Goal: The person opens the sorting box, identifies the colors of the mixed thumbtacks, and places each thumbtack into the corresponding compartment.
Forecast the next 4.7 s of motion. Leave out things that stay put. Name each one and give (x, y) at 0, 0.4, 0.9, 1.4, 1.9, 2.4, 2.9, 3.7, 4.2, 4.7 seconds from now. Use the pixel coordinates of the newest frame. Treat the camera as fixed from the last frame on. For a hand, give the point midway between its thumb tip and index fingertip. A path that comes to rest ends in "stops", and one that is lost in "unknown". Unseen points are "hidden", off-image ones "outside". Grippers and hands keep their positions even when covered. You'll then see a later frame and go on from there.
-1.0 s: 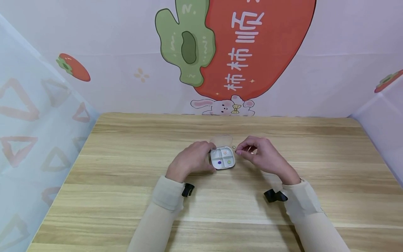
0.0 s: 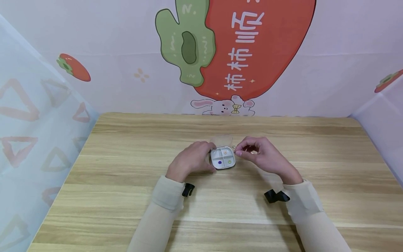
pale blue thumbtack: (234, 153) (233, 153) (229, 153) (225, 154) (224, 155) (222, 156) stops
right hand: (234, 154) (233, 154) (227, 155) (223, 157) (222, 156) stops

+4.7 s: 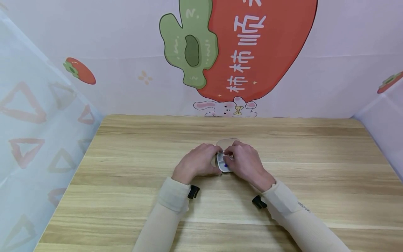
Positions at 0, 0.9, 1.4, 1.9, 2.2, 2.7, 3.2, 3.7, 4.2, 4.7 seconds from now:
pale blue thumbtack: hidden (237, 148) (237, 148) (236, 147) (237, 147) (237, 147) (238, 149) (238, 151) (235, 152) (233, 156)
right hand: (222, 156) (238, 150) (239, 148) (236, 148) (236, 149) (236, 149) (237, 149) (237, 152) (234, 154) (232, 156)

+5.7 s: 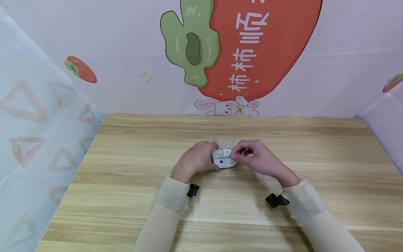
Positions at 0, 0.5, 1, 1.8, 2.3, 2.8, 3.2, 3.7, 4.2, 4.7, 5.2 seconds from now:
pale blue thumbtack: (230, 156) (224, 155) (220, 153) (217, 154) stops
right hand: (229, 158) (222, 157) (219, 153) (216, 153) (216, 153) (217, 154) (221, 154) (230, 155) (241, 153) (252, 152) (255, 150)

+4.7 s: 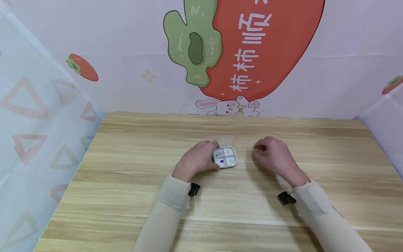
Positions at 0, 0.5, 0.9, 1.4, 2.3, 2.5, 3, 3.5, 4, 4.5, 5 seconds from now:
purple thumbtack: (256, 153) (256, 153) (256, 152) (256, 153) (252, 151) (248, 150) (244, 151) (238, 153) (230, 157) (224, 158) (221, 160)
right hand: (252, 152) (255, 150) (256, 152) (256, 155) (252, 152) (248, 151) (243, 153) (237, 155) (229, 159) (222, 161) (219, 161)

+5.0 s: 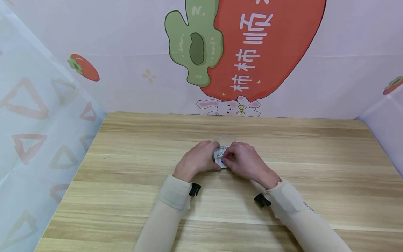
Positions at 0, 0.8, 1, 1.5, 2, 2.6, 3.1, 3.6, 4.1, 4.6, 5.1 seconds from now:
right hand: (220, 161) (220, 161) (220, 161) (220, 161) (221, 161) (225, 161) (235, 158) (244, 157) (251, 154) (255, 152) (253, 149)

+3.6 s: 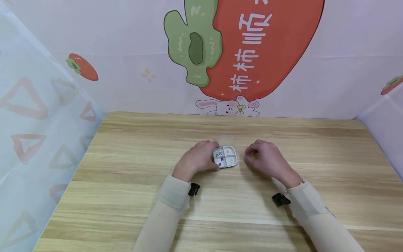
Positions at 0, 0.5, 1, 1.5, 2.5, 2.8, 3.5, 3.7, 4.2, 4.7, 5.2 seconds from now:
green thumbtack: hidden hidden (252, 148) (253, 148) (252, 148) (251, 148) (248, 151) (247, 152) (245, 154) (240, 156) (234, 158)
right hand: (243, 157) (250, 154) (254, 151) (252, 149) (250, 150) (250, 150) (247, 152) (246, 153) (244, 155) (239, 157) (233, 159)

